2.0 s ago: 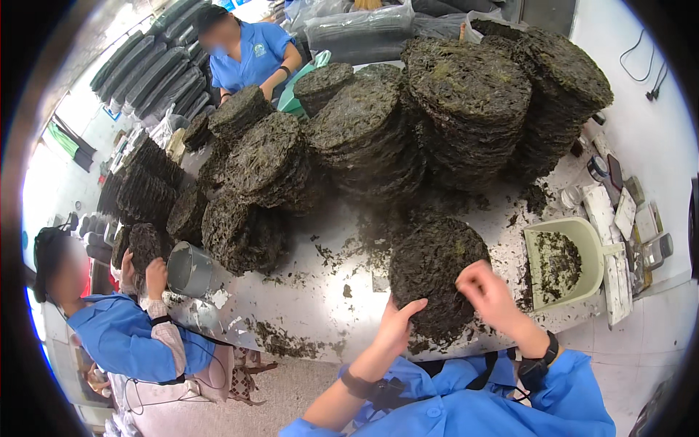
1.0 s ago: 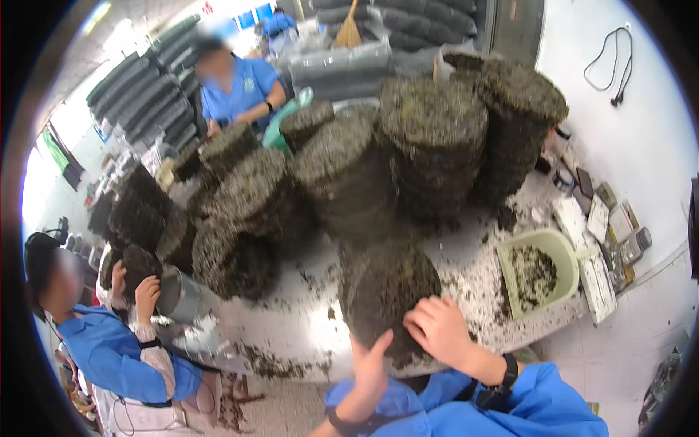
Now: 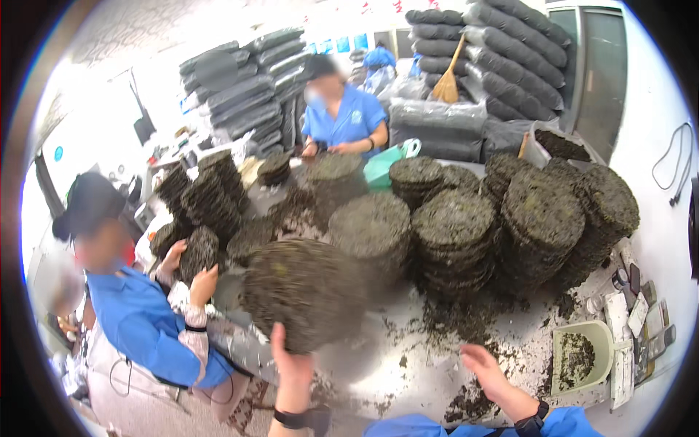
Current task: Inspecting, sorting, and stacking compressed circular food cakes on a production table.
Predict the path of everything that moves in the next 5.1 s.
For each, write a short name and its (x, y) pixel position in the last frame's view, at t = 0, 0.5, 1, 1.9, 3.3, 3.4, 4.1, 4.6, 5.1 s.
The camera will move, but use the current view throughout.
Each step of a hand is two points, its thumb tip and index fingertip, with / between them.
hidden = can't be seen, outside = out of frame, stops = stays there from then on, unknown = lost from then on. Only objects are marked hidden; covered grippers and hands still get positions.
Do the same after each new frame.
round dried seaweed cake: (304, 295) (287, 261) (291, 267) (292, 265) (257, 217) stops
tall stack of seaweed cakes: (453, 243) (453, 243) (453, 243) (453, 243) (445, 251) (449, 249) (349, 272) (343, 290) (293, 276)
left hand: (279, 326)/(291, 314) (273, 282)/(289, 278) (273, 283)/(278, 281) (270, 291)/(274, 292) (293, 271)/(276, 277) (291, 269)/(276, 277) (299, 322)/(283, 312) (365, 352)/(331, 348) unknown
right hand: (465, 359)/(463, 348) (455, 333)/(452, 328) (479, 326)/(476, 323) (483, 316)/(482, 311) (491, 259)/(483, 264) (485, 256)/(471, 258) (394, 328)/(401, 320) (386, 240)/(386, 238) (433, 232)/(451, 212)

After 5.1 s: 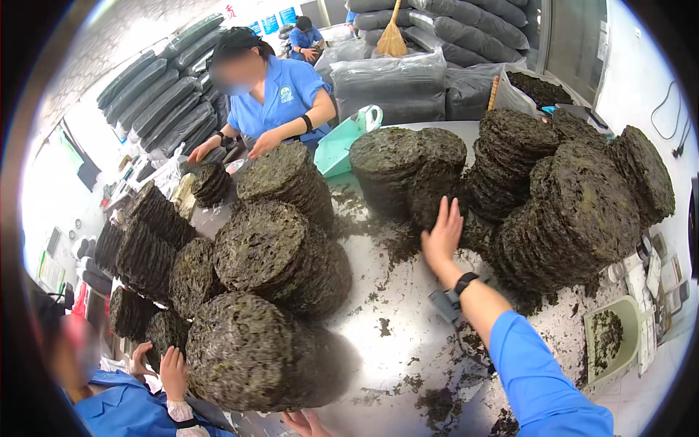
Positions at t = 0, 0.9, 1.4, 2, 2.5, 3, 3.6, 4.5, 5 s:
short stack of seaweed cakes: (386, 170) (401, 160) (435, 277) (406, 425) outside stops
round dried seaweed cake: (435, 194) (400, 138) (428, 252) (401, 388) (392, 386) (392, 391) (425, 318) (481, 349) (510, 371)
right hand: (435, 226)/(457, 198) (410, 178)/(396, 144) (463, 300)/(437, 270) (441, 432)/(408, 429) (665, 191)/(620, 84) outside/(423, 418) (498, 381)/(485, 356) (553, 349)/(539, 341) outside/(485, 418)

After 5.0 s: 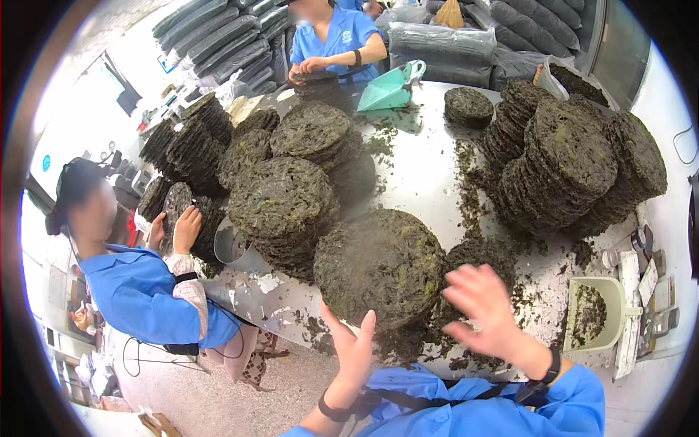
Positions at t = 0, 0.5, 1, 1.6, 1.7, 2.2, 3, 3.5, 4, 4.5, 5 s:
round dried seaweed cake: (379, 268) (386, 261) (397, 218) (400, 248) (386, 259) (505, 251) (516, 262) (493, 273) (512, 272) (512, 272) hidden
small bunch of seaweed cakes: hidden hidden hidden hidden hidden hidden hidden hidden (401, 264) (431, 267) (430, 282)
left hand: (372, 314)/(329, 295) (368, 306)/(359, 284) (413, 310)/(369, 274) (421, 313)/(384, 275) (408, 310)/(383, 281) (368, 306)/(363, 290) (429, 360)/(422, 324) (447, 353)/(449, 331) (379, 305)/(341, 283) (404, 312)/(376, 283) (412, 334)/(404, 301)
right hand: (454, 322)/(455, 287) (431, 307)/(429, 289) (407, 313)/(412, 252) (431, 301)/(418, 275) (429, 301)/(413, 280) (541, 275)/(537, 263) (548, 268)/(540, 262) (482, 330)/(488, 299) (455, 330)/(457, 293) (441, 334)/(451, 277) (537, 285)/(536, 263)

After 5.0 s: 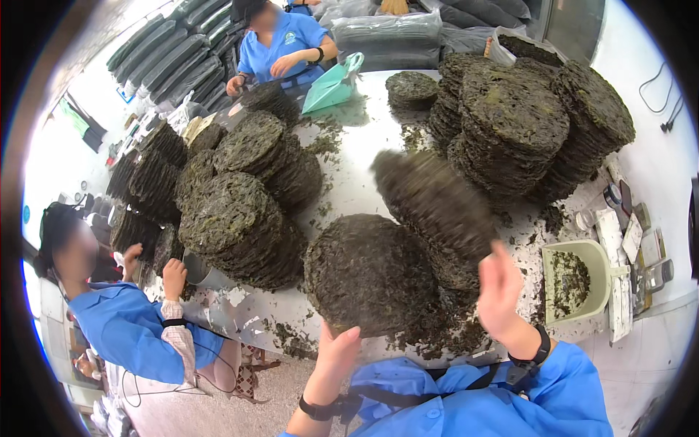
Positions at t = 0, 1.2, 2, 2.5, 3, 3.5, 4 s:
small bunch of seaweed cakes: (369, 275) (471, 306) (495, 324) (483, 322) (503, 317) (530, 274) (463, 269)
round dried seaweed cake: hidden hidden hidden hidden hidden (584, 276) (610, 250)
left hand: (357, 330)/(348, 298) (426, 348)/(418, 317) (456, 351)/(455, 327) (438, 351)/(441, 330) (456, 349)/(450, 325) (519, 320)/(509, 281) (446, 312)/(427, 290)
right hand: (479, 263)/(475, 238) (534, 291)/(540, 272) (572, 291)/(573, 283) (596, 272)/(590, 269) (555, 295)/(561, 286) (596, 283)/(596, 272) (610, 286)/(619, 277)

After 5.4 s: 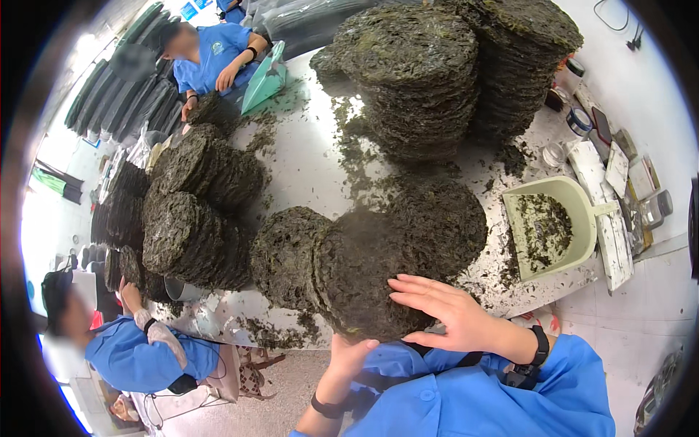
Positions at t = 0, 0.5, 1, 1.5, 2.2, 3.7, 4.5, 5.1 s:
small bunch of seaweed cakes: (374, 275) (376, 278) (375, 269) (334, 270) (349, 283) (328, 294) (322, 288) (323, 288)
round dried seaweed cake: hidden hidden hidden (448, 198) (437, 220) hidden hidden hidden
round dried seaweed cake: hidden hidden hidden hidden hidden (430, 218) (430, 218) (484, 184)
left hand: (378, 339)/(365, 303) (319, 308)/(342, 288) (315, 318)/(331, 289) (318, 321)/(327, 297) (365, 343)/(350, 308) (343, 350)/(319, 318) (338, 347)/(313, 315) (338, 345)/(314, 316)
right hand: (407, 340)/(395, 297) (430, 315)/(408, 308) (447, 295)/(447, 259) (490, 236)/(490, 219) (401, 324)/(392, 303) (488, 221)/(487, 219) (425, 272)/(428, 241) (519, 216)/(503, 208)

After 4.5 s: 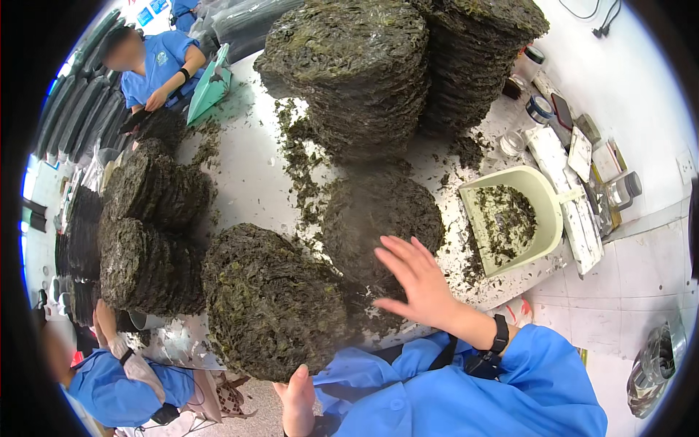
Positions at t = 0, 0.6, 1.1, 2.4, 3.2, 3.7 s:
small bunch of seaweed cakes: (277, 309) (279, 309) (286, 305) (298, 303) (289, 294) (361, 223)
round dried seaweed cake: (382, 226) (439, 185) (382, 227) (391, 221) (375, 223) hidden
left hand: (303, 369)/(274, 338) (303, 367)/(274, 338) (298, 369)/(280, 334) (329, 373)/(306, 336) (291, 359)/(286, 323) (293, 365)/(288, 309)
right hand: (382, 284)/(382, 253) (480, 216)/(462, 208) (451, 237)/(456, 221) (453, 232)/(439, 237) (409, 274)/(411, 249) (418, 259)/(419, 263)

